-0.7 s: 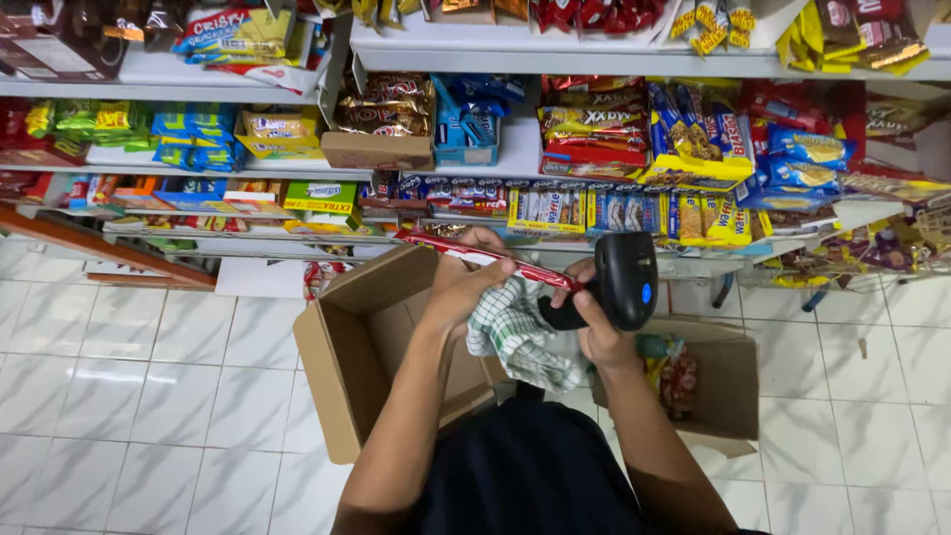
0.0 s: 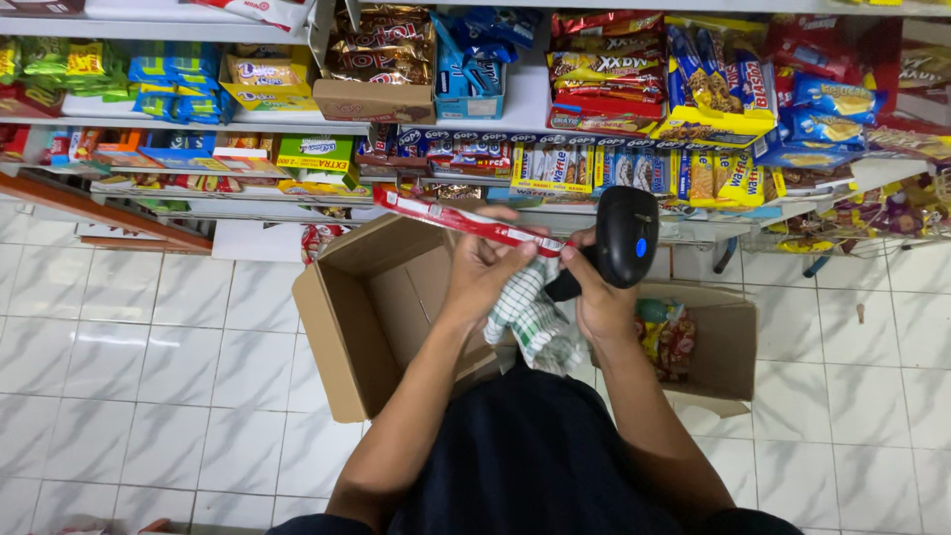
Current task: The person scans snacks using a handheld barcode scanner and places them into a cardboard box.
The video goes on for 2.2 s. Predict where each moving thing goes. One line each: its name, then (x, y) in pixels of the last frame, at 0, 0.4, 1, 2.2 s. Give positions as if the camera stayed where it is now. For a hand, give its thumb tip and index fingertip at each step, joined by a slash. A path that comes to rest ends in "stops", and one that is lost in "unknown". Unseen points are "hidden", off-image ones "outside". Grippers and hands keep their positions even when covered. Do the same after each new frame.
long red snack packet: (471, 224) (462, 228) (456, 238) (445, 237)
black handheld barcode scanner: (621, 239) (621, 233) (613, 236) (569, 302)
green and white checkered cloth: (535, 317) (538, 308) (542, 320) (520, 290)
left hand: (526, 245)/(512, 217) (531, 241)/(516, 224) (543, 258)/(514, 227) (527, 242)/(498, 218)
right hand: (567, 253)/(589, 239) (564, 249)/(584, 236) (559, 247)/(573, 239) (538, 335)/(539, 307)

